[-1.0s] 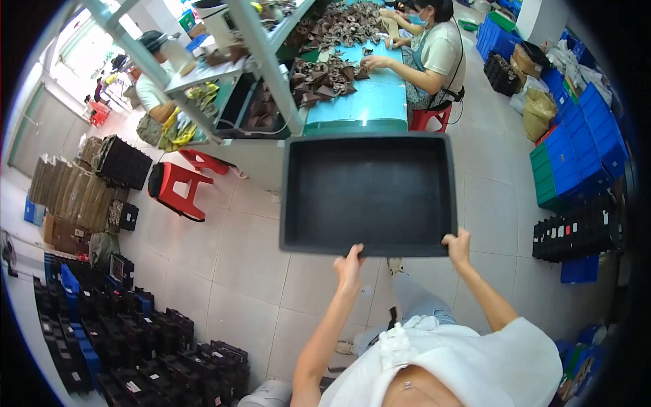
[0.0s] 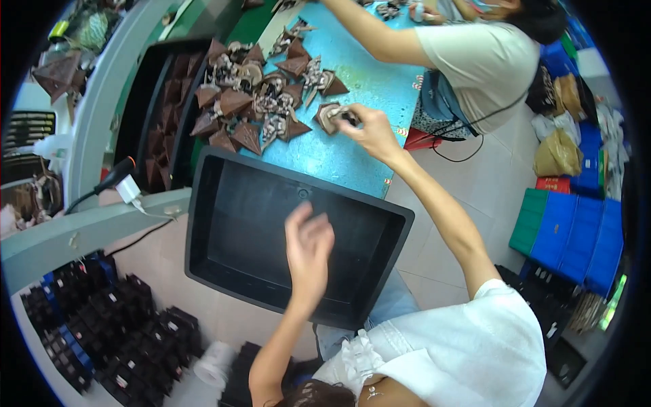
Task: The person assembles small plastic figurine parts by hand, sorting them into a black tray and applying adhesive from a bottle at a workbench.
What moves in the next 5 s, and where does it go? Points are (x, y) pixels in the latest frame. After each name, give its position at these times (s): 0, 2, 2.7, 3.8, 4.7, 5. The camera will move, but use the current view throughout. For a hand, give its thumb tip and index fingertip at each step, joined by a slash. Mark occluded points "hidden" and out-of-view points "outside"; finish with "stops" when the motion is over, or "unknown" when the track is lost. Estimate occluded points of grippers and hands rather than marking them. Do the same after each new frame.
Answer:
black plastic tray: (297, 239) (297, 239) (290, 233) (294, 226) stops
brown cone-base figurine: (334, 118) (257, 255) (221, 254) stops
brown cone-base figurine: hidden hidden hidden (239, 36) (226, 181) (232, 207)
brown cone-base figurine: hidden hidden hidden hidden (281, 85) (330, 130)
left hand: (328, 229)/(307, 208) (227, 247)/(241, 235) (229, 282)/(201, 280) (236, 190)/(205, 185) (202, 196)/(229, 178) (223, 208)/(243, 191)
right hand: (340, 125)/(343, 108) (287, 263)/(276, 243) (236, 229)/(227, 212) (248, 67)/(248, 46) (281, 93)/(285, 68) (282, 201)/(270, 156)

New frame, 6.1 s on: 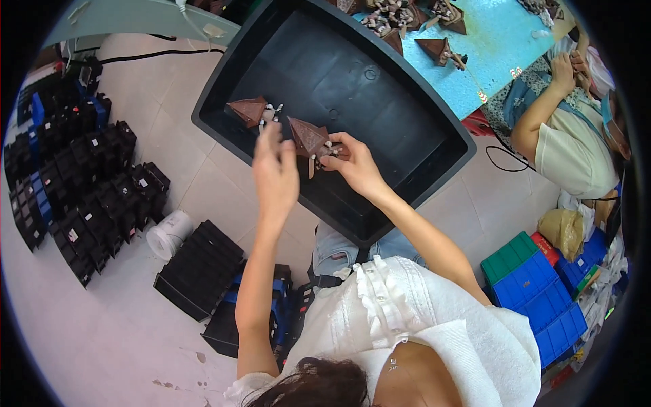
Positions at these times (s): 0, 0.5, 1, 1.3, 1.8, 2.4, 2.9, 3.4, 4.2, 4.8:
brown cone-base figurine: (312, 139) (276, 128) stops
brown cone-base figurine: (439, 51) (439, 51) (428, 74) (400, 106) (364, 119) (345, 148) (342, 149) (308, 150) (330, 144) (330, 144)
brown cone-base figurine: hidden hidden hidden (389, 39) (389, 39) (389, 39) (389, 39) (389, 39) (408, 56) (371, 110)
left hand: (285, 133)/(274, 120) (243, 122)/(251, 95) (402, 72)/(385, 48) (363, 61)/(389, 79) (321, 76)/(350, 83) (310, 78)/(303, 109) (291, 111)/(298, 110) (269, 148)/(283, 119) (392, 21)/(405, 20) (330, 64)/(370, 80)
right hand: (321, 157)/(321, 139) (301, 130)/(306, 109) (449, 79)/(434, 94) (401, 132)/(404, 112) (383, 146)/(391, 124) (352, 197)/(394, 154) (354, 173)/(358, 151) (326, 147)/(330, 132) (444, 53)/(460, 42) (382, 153)/(385, 133)

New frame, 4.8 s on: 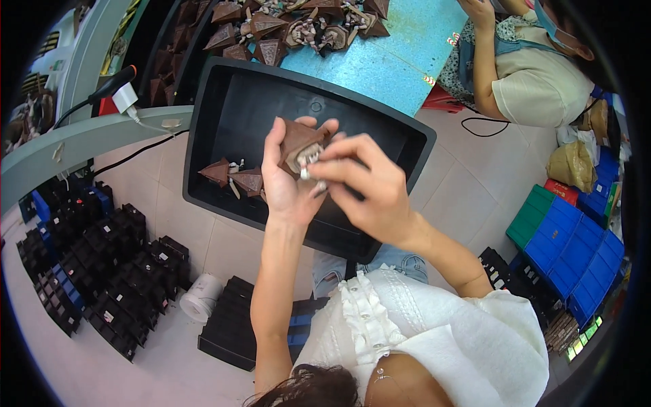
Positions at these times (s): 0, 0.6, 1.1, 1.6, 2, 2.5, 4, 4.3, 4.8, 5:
brown cone-base figurine: (304, 151) (334, 196) (324, 207) stops
brown cone-base figurine: (368, 24) (368, 24) (368, 24) (382, 50) (359, 101) (343, 157) (353, 218) stops
brown cone-base figurine: hidden hidden hidden hidden hidden hidden (387, 43) (316, 98) (297, 159) (287, 166)
left hand: (264, 122)/(300, 121) (313, 214)/(309, 191) (291, 210)/(296, 187) (363, 108)/(360, 61) (316, 95)/(355, 80) (289, 126)/(328, 126) (350, 192)/(355, 156) (315, 97)/(328, 82) (253, 133)/(290, 129) (250, 139)/(275, 140)
right hand: (333, 180)/(324, 164) (342, 210)/(342, 188) (343, 132)/(351, 117) (377, 73)/(380, 37) (374, 135)/(369, 128) (357, 189)/(363, 167) (379, 58)/(395, 50) (387, 94)/(378, 73) (328, 184)/(319, 158) (314, 186)/(308, 159)

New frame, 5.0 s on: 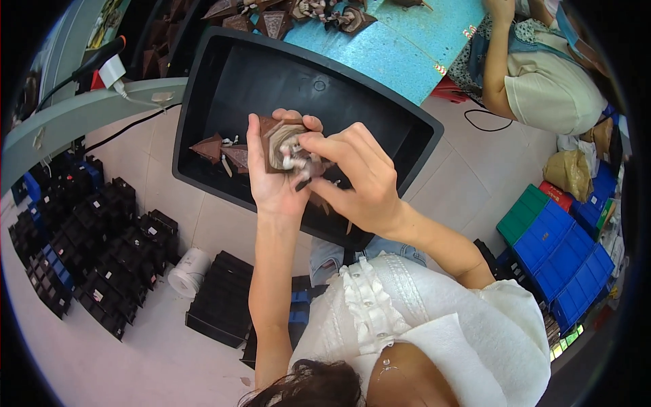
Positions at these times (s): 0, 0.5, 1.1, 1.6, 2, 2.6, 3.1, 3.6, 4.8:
brown cone-base figurine: (289, 149) (223, 116) (218, 118) stops
brown cone-base figurine: (355, 19) (355, 19) (356, 33) (393, 59) (370, 51) (295, 132) (267, 124) (266, 129) (252, 122)
brown cone-base figurine: (409, 2) (409, 2) (409, 2) (409, 2) (409, 2) (409, 2) (409, 2) (409, 2) (313, 118)
left hand: (249, 116)/(276, 119) (238, 142)/(217, 120) (320, 66)/(299, 40) (391, 74)/(378, 41) (343, 41)/(377, 40) (258, 83)/(274, 109) (254, 122)/(241, 113) (279, 137)/(258, 107) (277, 89)/(307, 91)
right hand: (315, 170)/(312, 142) (240, 119)/(244, 111) (372, 41)/(368, 24) (403, 49)/(394, 53) (384, 78)/(376, 63) (328, 158)/(329, 129) (292, 131)/(291, 120) (413, 5)/outside (342, 151)/(342, 123)

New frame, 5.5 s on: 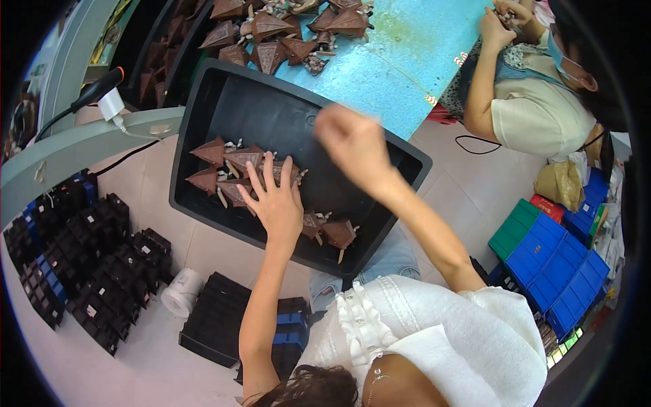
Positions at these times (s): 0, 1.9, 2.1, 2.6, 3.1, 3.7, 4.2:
brown cone-base figurine: (301, 51) (327, 180) (319, 188) stops
brown cone-base figurine: (349, 22) (349, 22) (349, 22) (328, 128) (335, 157) (329, 154) (334, 177)
left hand: (296, 182)/(290, 156) (320, 184)/(311, 161) (320, 193)/(319, 171) (307, 107)/(327, 94) (297, 131)/(327, 131) (306, 122)/(333, 139) (300, 144)/(323, 152)
right hand: (319, 128)/(323, 113) (339, 189)/(335, 174) (370, 88)/(388, 74) (362, 148)/(379, 104) (349, 173)/(347, 162) (338, 173)/(345, 166) (354, 199)/(364, 175)

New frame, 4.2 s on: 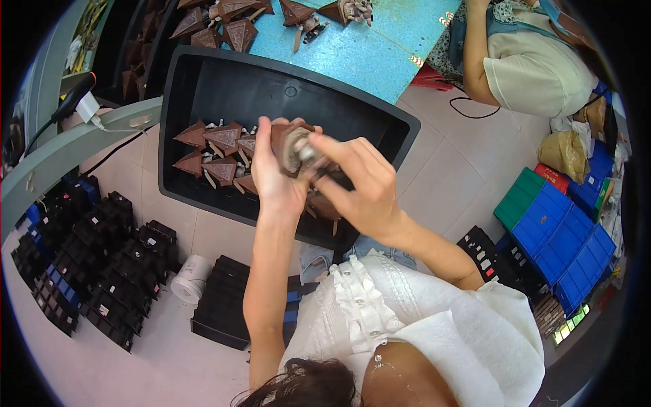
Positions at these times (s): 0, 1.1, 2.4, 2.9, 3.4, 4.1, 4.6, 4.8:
brown cone-base figurine: (297, 151) (337, 178) stops
brown cone-base figurine: (345, 11) (328, 55) (207, 110) (196, 109) stops
brown cone-base figurine: hidden hidden (233, 38) (257, 47) (281, 31) (257, 123) (278, 152) (287, 118)
left hand: (260, 123)/(284, 128) (279, 86)/(313, 79) (225, 112)/(198, 95) (241, 64)/(203, 64) (270, 76)/(239, 69) (201, 98)/(237, 87) (236, 110)/(265, 118) (243, 113)/(234, 98)
right hand: (322, 171)/(326, 144) (347, 81)/(342, 73) (232, 93)/(232, 85) (258, 22)/(270, 24) (282, 48)/(286, 21) (278, 138)/(280, 120) (309, 169)/(305, 137) (301, 133)/(302, 111)

